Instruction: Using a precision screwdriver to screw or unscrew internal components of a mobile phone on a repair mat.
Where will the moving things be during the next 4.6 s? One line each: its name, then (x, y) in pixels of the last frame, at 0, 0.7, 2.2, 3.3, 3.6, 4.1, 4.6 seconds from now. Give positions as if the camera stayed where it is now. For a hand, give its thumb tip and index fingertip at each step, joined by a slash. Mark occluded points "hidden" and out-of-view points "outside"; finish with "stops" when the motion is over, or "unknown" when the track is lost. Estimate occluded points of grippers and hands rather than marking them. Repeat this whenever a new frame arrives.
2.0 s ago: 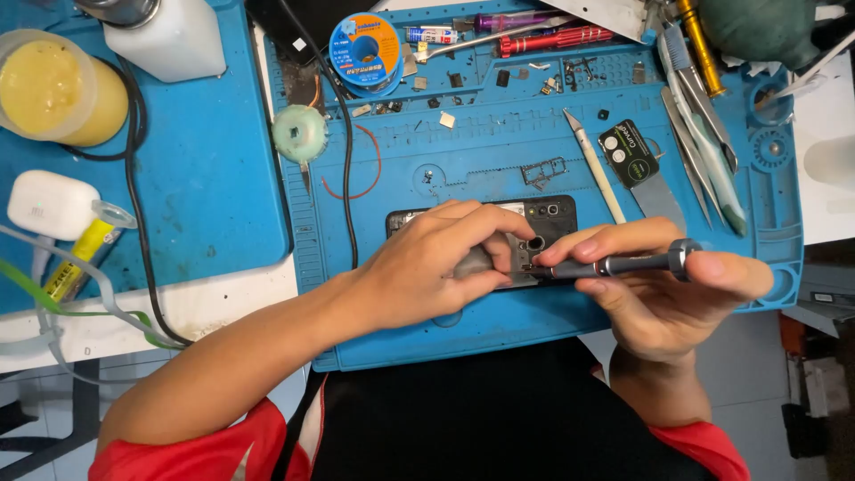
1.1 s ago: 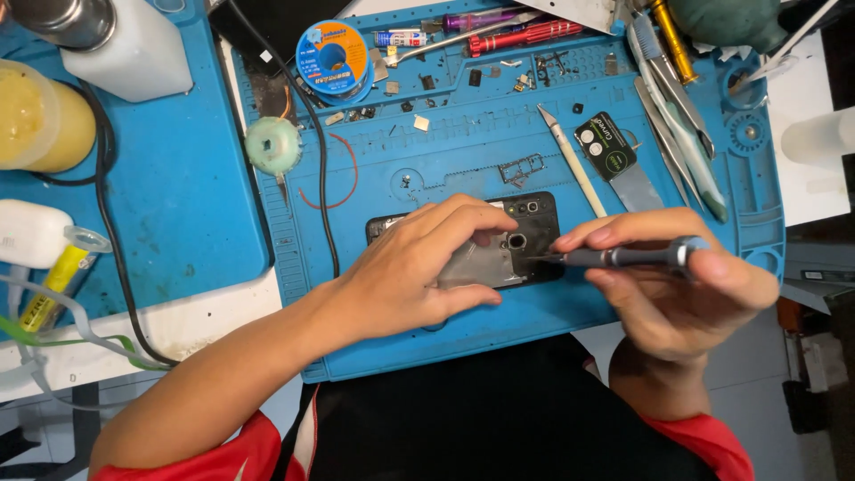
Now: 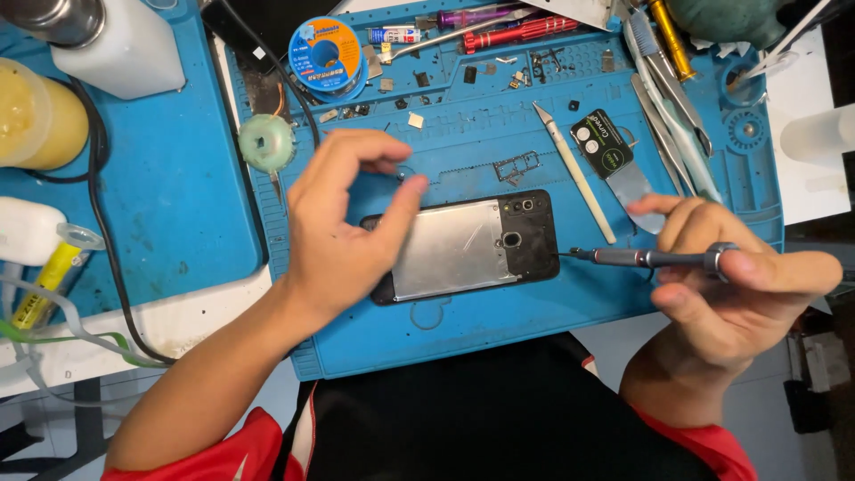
grey precision screwdriver: (647, 258) (638, 267) (666, 235) (651, 233) (659, 227) (610, 271) (586, 271)
left hand: (420, 176)/(405, 152) (406, 183)/(406, 180) (390, 181)/(394, 187) (407, 207)/(396, 220) (464, 248)/(462, 252) (472, 256)/(464, 238) (468, 259)/(465, 229)
right hand: (654, 299)/(734, 268) (592, 287)/(711, 275) (668, 236)/(764, 205) (653, 230)/(747, 205) (661, 232)/(766, 202) (619, 281)/(726, 274) (592, 279)/(692, 278)

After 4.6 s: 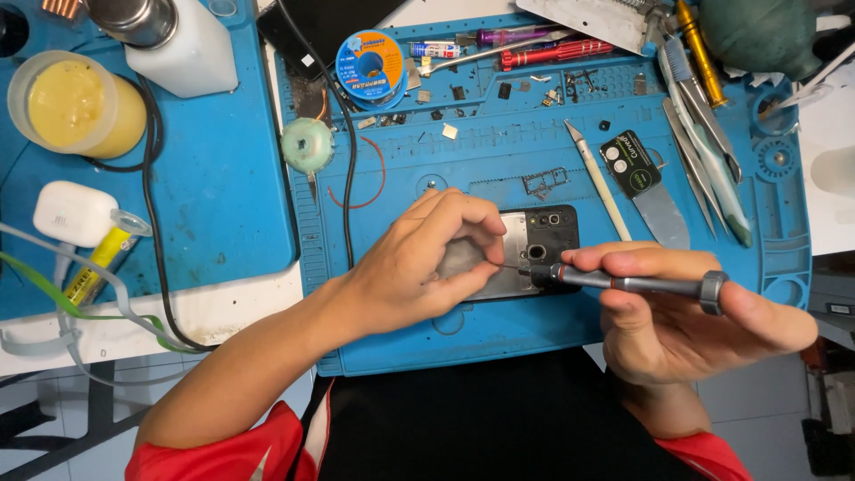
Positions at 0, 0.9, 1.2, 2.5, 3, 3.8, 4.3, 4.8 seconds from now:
grey precision screwdriver: (615, 282) (667, 239) (660, 232) (645, 251) (629, 239) (676, 280) (628, 277) (606, 268)
left hand: (494, 265)/(495, 235) (484, 234)/(482, 194) (474, 221)/(472, 183) (401, 193)/(411, 213) (489, 218)/(480, 217) (513, 248)/(507, 229) (511, 256)/(502, 225) (508, 251)/(503, 202)
right hand: (619, 290)/(723, 293) (652, 247)/(769, 237) (646, 244)/(744, 229) (664, 265)/(717, 254) (630, 255)/(677, 231) (630, 276)/(816, 298) (594, 279)/(731, 303) (570, 275)/(696, 297)

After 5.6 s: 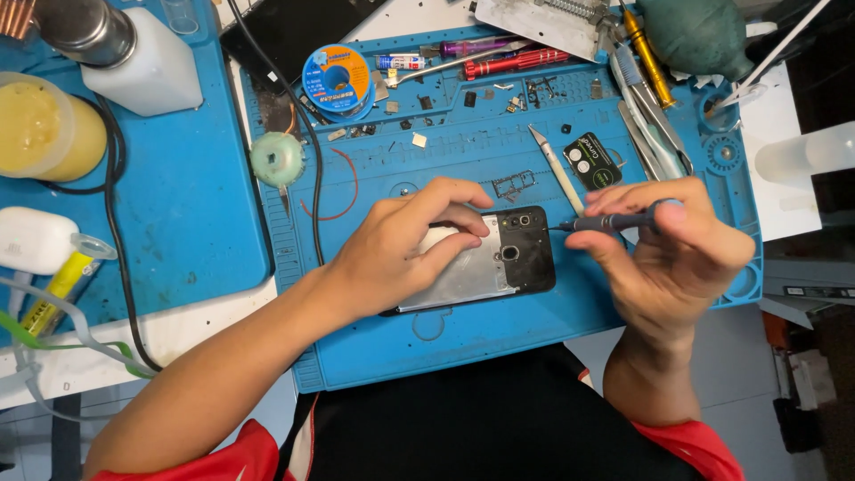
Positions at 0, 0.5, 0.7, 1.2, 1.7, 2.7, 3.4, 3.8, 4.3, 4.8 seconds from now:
grey precision screwdriver: (612, 222) (600, 242) (617, 220) (624, 218) (625, 214) (613, 206) (610, 224) (612, 220) (609, 219) (581, 248)
left hand: (474, 241)/(484, 204) (481, 257)/(493, 231) (475, 256)/(501, 236) (477, 253)/(496, 234) (473, 253)/(494, 238) (479, 254)/(495, 236) (478, 254)/(495, 235) (475, 246)/(490, 226) (477, 241)/(480, 191) (478, 246)/(478, 163)
right hand: (571, 239)/(672, 214) (588, 256)/(632, 245) (574, 236)/(682, 217) (593, 249)/(701, 208) (626, 226)/(706, 197) (584, 255)/(683, 192) (560, 262)/(683, 219) (615, 262)/(681, 207) (610, 220)/(666, 200) (546, 260)/(667, 247)

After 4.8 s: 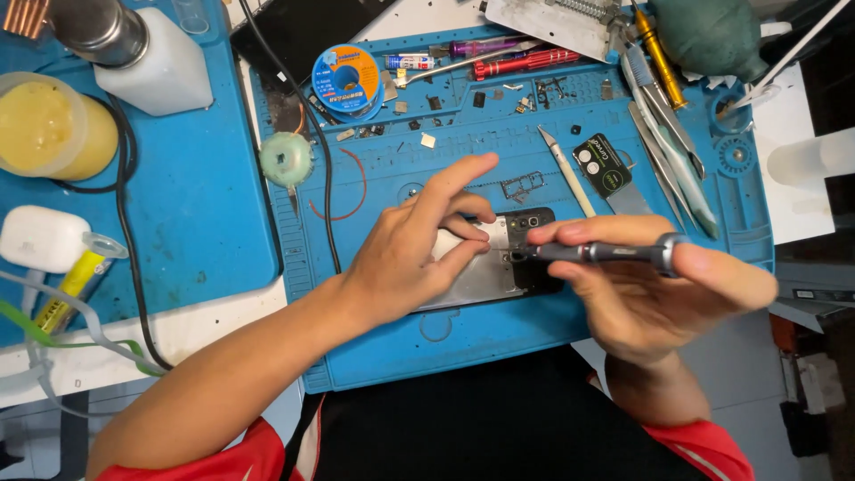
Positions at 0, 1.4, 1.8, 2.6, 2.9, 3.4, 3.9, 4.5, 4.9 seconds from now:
grey precision screwdriver: (590, 251) (577, 232) (575, 229) (617, 189) (610, 186) (610, 201) (607, 196) stops
left hand: (485, 248)/(486, 164) (484, 244)/(484, 157) (484, 246)/(484, 155) (483, 229)/(465, 155) (466, 206)/(455, 148) (434, 171)/(421, 119) (443, 181)/(443, 141) (449, 196)/(451, 164) (469, 231)/(470, 194)
right hand: (554, 263)/(679, 252) (547, 245)/(654, 225) (545, 243)/(651, 220) (596, 204)/(684, 167) (592, 202)/(673, 161) (601, 223)/(674, 194) (546, 223)/(669, 177) (597, 210)/(664, 175) (603, 227)/(666, 170)

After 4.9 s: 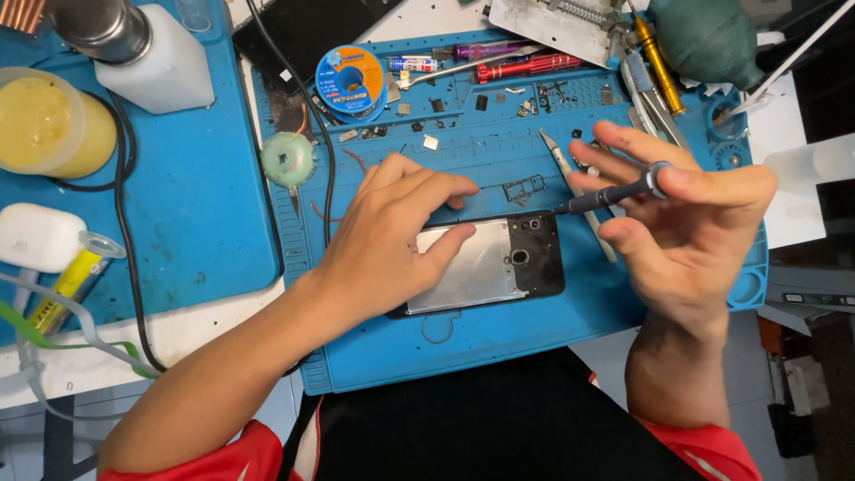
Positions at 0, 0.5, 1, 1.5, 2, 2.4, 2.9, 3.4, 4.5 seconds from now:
grey precision screwdriver: (608, 196) (612, 198) (611, 200) (606, 205) (608, 199) (629, 200) (772, 242) (549, 256) (523, 216)
opened black mobile phone: (472, 263) (472, 263) (472, 263) (472, 263) (472, 263) (474, 263) (503, 260) (395, 263) (450, 271)
left hand: (472, 232)/(473, 196) (469, 266)/(482, 220) (469, 266)/(481, 223) (469, 266)/(482, 223) (507, 293)/(504, 228) (495, 276)/(498, 223) (515, 297)/(490, 247) (405, 276)/(370, 231) (399, 327)/(349, 271)
right hand: (606, 229)/(671, 173) (612, 207)/(672, 174) (576, 243)/(678, 177) (610, 210)/(653, 188) (600, 240)/(660, 177) (605, 200)/(703, 181) (811, 226)/(783, 224) (508, 277)/(502, 263) (515, 231)/(519, 218)

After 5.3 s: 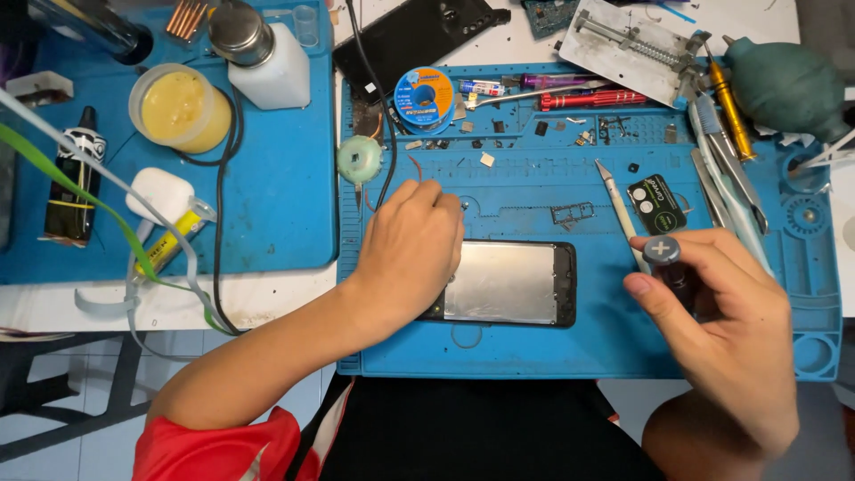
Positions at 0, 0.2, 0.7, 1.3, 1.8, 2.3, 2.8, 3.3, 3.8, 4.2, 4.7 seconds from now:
grey precision screwdriver: (671, 267) (681, 256) (668, 274) (631, 279) (626, 251) (618, 225) (614, 224) (621, 231) (624, 229) (613, 237) (606, 234)
left hand: (450, 216)/(442, 226) (458, 213)/(447, 221) (523, 282)/(524, 270) (509, 277)/(508, 253) (536, 295)/(531, 248) (539, 306)/(532, 266) (541, 306)/(534, 265) (542, 307)/(534, 264) (543, 308)/(535, 265) (505, 316)/(505, 265) (502, 314)/(501, 268)
right hand: (629, 279)/(636, 251) (650, 266)/(651, 238) (668, 280)/(773, 236) (633, 289)/(732, 275) (605, 269)/(690, 250) (607, 245)/(675, 211) (594, 256)/(671, 211) (628, 255)/(689, 222) (647, 245)/(689, 220) (612, 259)/(647, 226) (585, 248)/(651, 234)

